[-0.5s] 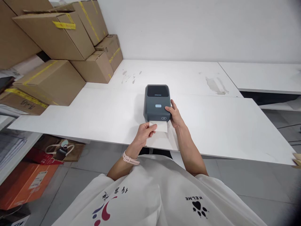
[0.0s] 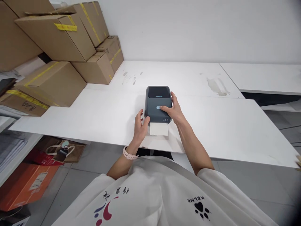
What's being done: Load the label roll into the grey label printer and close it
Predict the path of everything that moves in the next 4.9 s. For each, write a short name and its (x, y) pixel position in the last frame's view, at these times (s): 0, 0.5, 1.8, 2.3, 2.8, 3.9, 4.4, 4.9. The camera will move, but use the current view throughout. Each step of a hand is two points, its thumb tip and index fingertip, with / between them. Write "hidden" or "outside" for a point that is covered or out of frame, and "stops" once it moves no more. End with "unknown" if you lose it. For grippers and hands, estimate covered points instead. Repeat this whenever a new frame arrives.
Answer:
grey label printer: (159, 105) (160, 101) (159, 90) (159, 90) (157, 86) (157, 89) (158, 105) (159, 104)
white label roll: (159, 129) (159, 129) (176, 91) (185, 99) (163, 91) (158, 128) stops
left hand: (148, 116)/(144, 109) (145, 108)/(144, 100) (148, 105)/(147, 103) (148, 105)/(147, 103) (148, 105)/(147, 103) (148, 106)/(148, 103) (147, 104)/(143, 100) (154, 110)/(151, 105)
right hand: (160, 106)/(171, 89) (180, 104)/(175, 96) (175, 101)/(175, 84) (181, 107)/(187, 94) (163, 99)/(162, 86) (178, 37)/(167, 43) (164, 108)/(171, 96) (163, 108)/(172, 100)

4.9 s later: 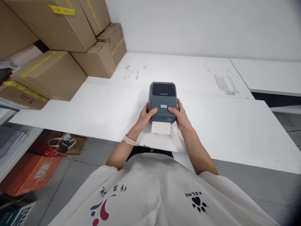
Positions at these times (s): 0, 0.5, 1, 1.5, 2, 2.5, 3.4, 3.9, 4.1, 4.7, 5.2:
grey label printer: (163, 102) (162, 103) (162, 104) (164, 95) (163, 86) (163, 83) (163, 87) (163, 81) (163, 84) (163, 85) (161, 102)
white label roll: (161, 128) (162, 128) (161, 100) (161, 100) (161, 100) (159, 100) (192, 99) (161, 96) (158, 98) (160, 128) (160, 128)
left hand: (157, 109)/(155, 103) (163, 128)/(157, 134) (151, 112)/(145, 104) (146, 95)/(148, 87) (150, 103)/(149, 101) (150, 103)/(149, 100) (149, 103)/(150, 101) (150, 103)/(150, 101) (149, 103)/(150, 101) (150, 103)/(150, 100) (138, 100)/(143, 101)
right hand: (167, 107)/(177, 99) (168, 107)/(178, 98) (164, 105)/(177, 91) (187, 90)/(189, 76) (165, 76)/(170, 59) (158, 106)/(155, 89) (186, 105)/(192, 98) (163, 103)/(159, 90) (161, 104)/(158, 92) (191, 30)/(189, 20) (171, 98)/(175, 88)

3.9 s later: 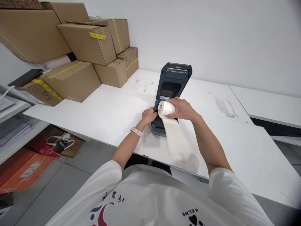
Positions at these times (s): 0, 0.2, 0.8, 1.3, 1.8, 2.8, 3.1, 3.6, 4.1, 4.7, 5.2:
grey label printer: (169, 96) (168, 98) (168, 100) (166, 113) (167, 115) (166, 116) (166, 116) (169, 105) (169, 97) (168, 101) (168, 101)
white label roll: (166, 109) (164, 110) (164, 136) (164, 136) (164, 136) (164, 136) (164, 136) (164, 136) (164, 112) (185, 109) (195, 118)
left hand: (155, 113)/(155, 112) (154, 114)/(155, 112) (154, 114)/(155, 111) (145, 109)/(149, 111) (161, 119)/(159, 114) (151, 128)/(153, 134) (155, 124)/(152, 117) (157, 109)/(155, 99) (155, 114)/(155, 113) stops
right hand: (167, 115)/(165, 103) (165, 116)/(163, 105) (196, 61)/(194, 54) (176, 111)/(179, 103) (171, 124)/(178, 113) (167, 117)/(180, 104) (173, 120)/(180, 109) (184, 98)/(192, 85) (162, 110)/(161, 102) (181, 117)/(183, 100) (189, 122)/(196, 112)

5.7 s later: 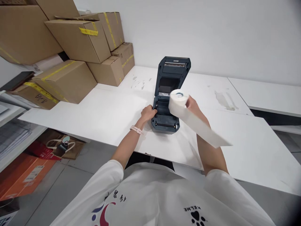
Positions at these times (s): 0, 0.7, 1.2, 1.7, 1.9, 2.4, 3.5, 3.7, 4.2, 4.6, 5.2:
grey label printer: (167, 97) (167, 98) (167, 100) (167, 112) (167, 112) (166, 112) (167, 116) (168, 115) (168, 114) (168, 113) (168, 97)
white label roll: (179, 102) (165, 109) (165, 109) (165, 109) (165, 109) (165, 136) (168, 140) stops
left hand: (155, 111)/(154, 111) (155, 112)/(154, 111) (156, 111)/(154, 112) (162, 114)/(159, 109) (162, 116)/(160, 111) (159, 128)/(155, 132) (154, 118)/(153, 112) (153, 116)/(156, 113) (158, 124)/(152, 114) (157, 122)/(152, 112) (156, 112)/(153, 105)
right hand: (170, 107)/(172, 94) (174, 90)/(172, 87) (197, 69)/(183, 75) (172, 117)/(172, 110) (172, 117)/(172, 110) (174, 117)/(173, 109) (186, 120)/(180, 111) (190, 119)/(182, 111) (187, 122)/(182, 113) (187, 122)/(183, 112) (182, 78)/(190, 66)

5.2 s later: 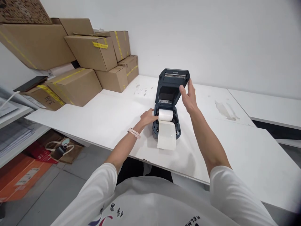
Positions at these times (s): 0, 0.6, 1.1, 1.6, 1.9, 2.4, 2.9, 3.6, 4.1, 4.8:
grey label printer: (168, 104) (168, 104) (167, 106) (167, 105) (168, 103) (169, 105) (168, 108) (165, 117) stops
white label roll: (166, 116) (165, 114) (193, 123) (183, 110) (164, 113) (164, 115) (164, 115) (164, 115) (162, 142) (162, 142)
left hand: (156, 118)/(154, 111) (156, 118)/(155, 115) (155, 118)/(156, 116) (154, 117)/(157, 112) (155, 117)/(157, 112) (155, 117)/(157, 112) (155, 111)/(155, 110) (161, 121)/(159, 114) (165, 140)/(159, 146) (154, 125)/(151, 118)
right hand: (181, 87)/(189, 76) (165, 120)/(161, 109) (188, 126)/(194, 116) (175, 114)/(176, 104) (164, 118)/(164, 108) (168, 103)/(169, 99) unknown

